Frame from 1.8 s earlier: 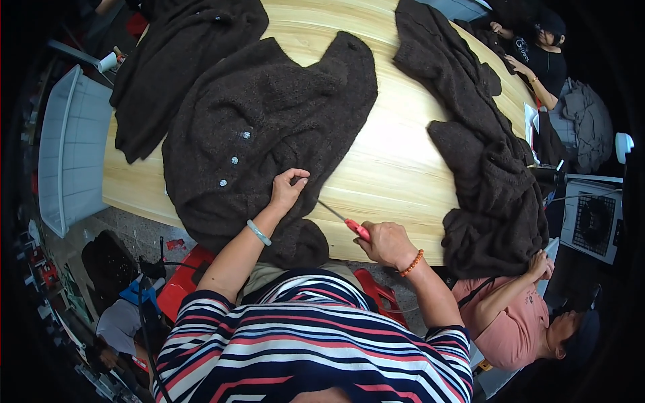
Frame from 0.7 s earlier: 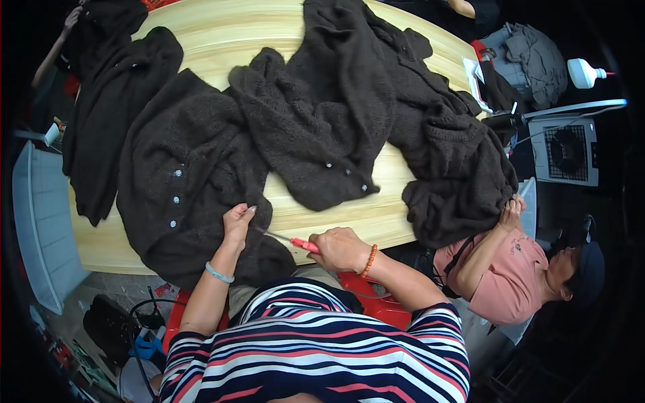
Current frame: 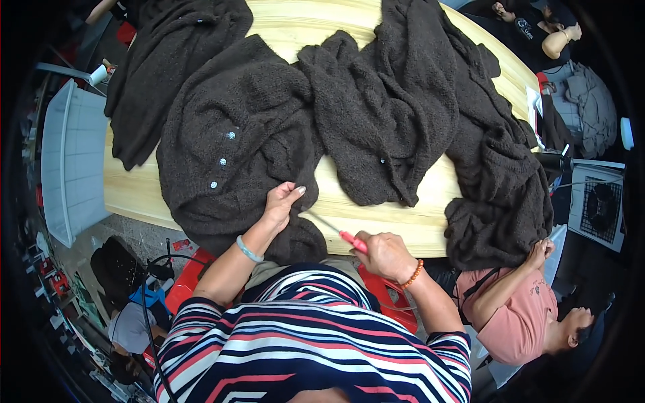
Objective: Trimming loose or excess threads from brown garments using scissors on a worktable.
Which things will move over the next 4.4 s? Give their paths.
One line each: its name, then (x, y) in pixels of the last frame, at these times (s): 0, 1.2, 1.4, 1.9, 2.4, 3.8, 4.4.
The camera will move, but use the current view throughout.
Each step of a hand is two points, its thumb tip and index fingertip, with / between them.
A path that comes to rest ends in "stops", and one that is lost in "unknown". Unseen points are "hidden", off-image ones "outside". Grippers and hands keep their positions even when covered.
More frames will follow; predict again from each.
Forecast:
red-handled thread trimming tool: (345, 236) (351, 195) (329, 181) (314, 173) (294, 176) (270, 170) (268, 168)
brown buttoned knit cardigan: (239, 139) (228, 145) (221, 142) (222, 145) (218, 142) (219, 139) (222, 143)
left hand: (301, 188)/(301, 187) (277, 159)/(275, 148) (227, 152)/(244, 144) (218, 142)/(232, 135) (187, 163)/(183, 161) (218, 152)/(220, 155) (234, 155)/(234, 155)
right hand: (357, 251)/(363, 244) (359, 215)/(364, 203) (340, 200)/(345, 189) (325, 191)/(331, 179) (310, 193)/(312, 180) (287, 183)/(295, 172) (283, 184)/(292, 173)

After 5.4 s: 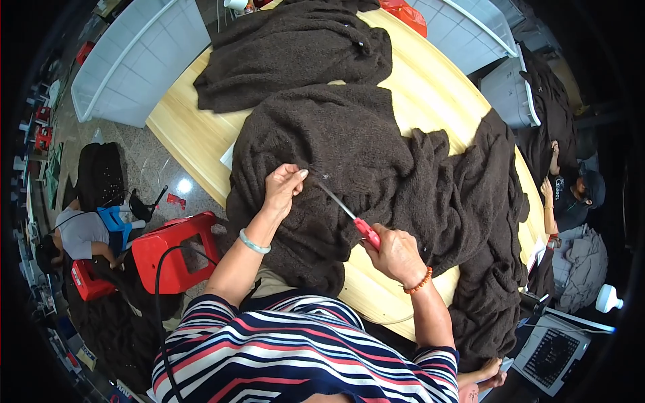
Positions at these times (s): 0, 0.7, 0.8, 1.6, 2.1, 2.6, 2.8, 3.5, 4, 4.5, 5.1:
red-handled thread trimming tool: (358, 222) (361, 229) (358, 229) (342, 235) (313, 234) (307, 244) (322, 238) (341, 235) (364, 236) (376, 246) (374, 269)
left hand: (305, 173)/(301, 172) (295, 169)/(291, 168) (289, 174)/(291, 171) (272, 171)/(273, 173) (266, 175)/(268, 180) (253, 172)/(259, 171) (269, 177)/(275, 179) (311, 179)/(313, 180) (308, 182)/(311, 180) (306, 228)/(305, 206) (333, 258)/(331, 234)
right hand: (368, 241)/(376, 235) (369, 246)/(375, 240) (367, 248)/(373, 242) (353, 252)/(360, 245) (331, 247)/(341, 244) (327, 257)/(335, 252) (335, 256)/(342, 248) (349, 254)/(356, 248) (368, 256)/(376, 253) (376, 265)/(384, 260) (376, 286)/(384, 282)

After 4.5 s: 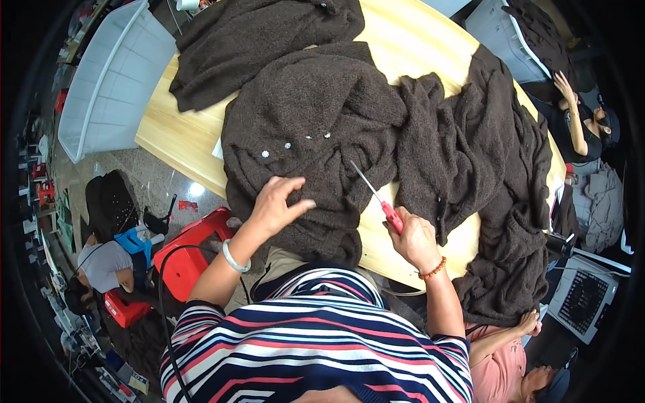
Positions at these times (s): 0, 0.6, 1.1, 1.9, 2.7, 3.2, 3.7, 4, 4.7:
red-handled thread trimming tool: (384, 206) (387, 230) (375, 255) (389, 230) (386, 201) (373, 201) (332, 224) (360, 217) (385, 224)
brown buttoned knit cardigan: (307, 135) (309, 136) (306, 133) (304, 127) (92, 115) (253, 25) (251, 42) stops
brown buttoned knit cardigan: hidden hidden hidden (275, 160) (275, 160) (275, 160) (278, 158) (315, 151) (346, 126)
left hand: (307, 202)/(301, 180) (343, 227)/(336, 202) (334, 202)/(332, 198) (238, 149)/(229, 141) unknown
right hand: (387, 225)/(395, 219) (393, 248)/(400, 242) (388, 271)/(393, 263) (394, 248)/(399, 241) (388, 220)/(393, 214) (374, 219)/(381, 215) (335, 248)/(345, 227) (360, 239)/(366, 224) (381, 244)/(387, 230)

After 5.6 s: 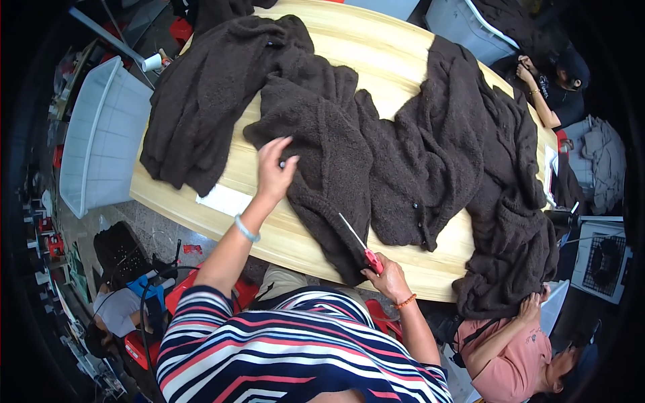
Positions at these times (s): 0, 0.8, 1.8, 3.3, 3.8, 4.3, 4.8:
red-handled thread trimming tool: (368, 253) (308, 262) (358, 208) (371, 180) (375, 224) (377, 269) (391, 254)
brown buttoned knit cardigan: (322, 156) (314, 156) (321, 162) (321, 173) (326, 171) (324, 174) (321, 166)
left hand: (296, 160)/(291, 143) (273, 127)/(270, 118) (348, 214)/(350, 183) (347, 216)/(346, 190) (347, 214)/(342, 191) (353, 208)/(351, 186) (344, 292)/(373, 281)
right hand: (362, 271)/(369, 261) (322, 277)/(318, 263) (361, 227)/(373, 227) (366, 200)/(370, 191) (381, 243)/(390, 239) (383, 284)/(392, 278) (390, 269)/(397, 265)

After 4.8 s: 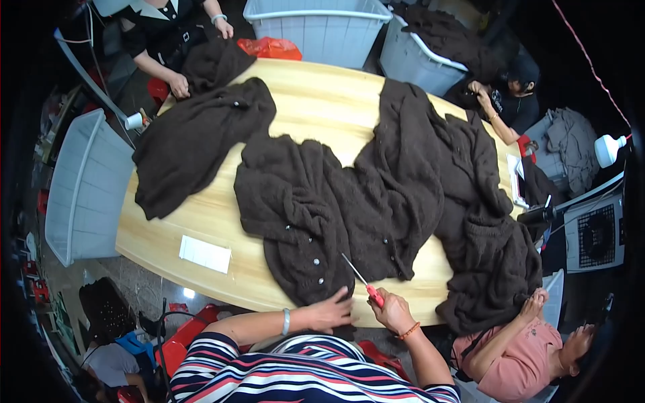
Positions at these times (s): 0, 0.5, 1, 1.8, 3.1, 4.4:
red-handled thread trimming tool: (369, 288) (380, 272) (360, 270) (333, 310) (322, 289) (316, 285)
brown buttoned knit cardigan: (292, 217) (291, 208) (256, 213) (271, 219) stops
left hand: (331, 331)/(357, 316) (305, 236)/(307, 228) (262, 285)/(263, 272) (281, 278)/(283, 270) (271, 258)/(271, 260) (276, 253)/(275, 257)
right hand: (370, 302)/(376, 297) (381, 287)/(386, 283) (363, 284)/(369, 279) (346, 320)/(350, 312) (332, 303)/(337, 297) (327, 296)/(334, 290)

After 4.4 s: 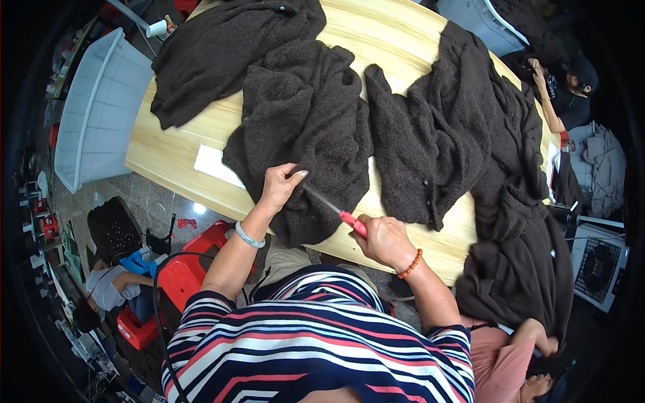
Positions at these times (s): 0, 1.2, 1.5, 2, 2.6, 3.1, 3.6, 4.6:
red-handled thread trimming tool: (345, 216) (342, 229) (339, 193) (342, 213) (316, 243) (334, 198) (293, 213) (300, 201)
brown buttoned knit cardigan: (302, 139) (291, 139) (290, 137) (277, 140) stops
left hand: (305, 173)/(303, 177) (283, 192)/(275, 179) (290, 154)/(290, 154) (273, 196)/(258, 186) (266, 199)/(261, 196) (313, 191)/(304, 166) (322, 190)/(314, 165) (325, 186)/(319, 161)
right hand: (356, 230)/(364, 225) (357, 243)/(362, 237) (349, 211)/(357, 207) (353, 226)/(360, 221) (336, 248)/(342, 242) (346, 212)/(353, 206) (315, 212)/(322, 210) (316, 204)/(326, 202)

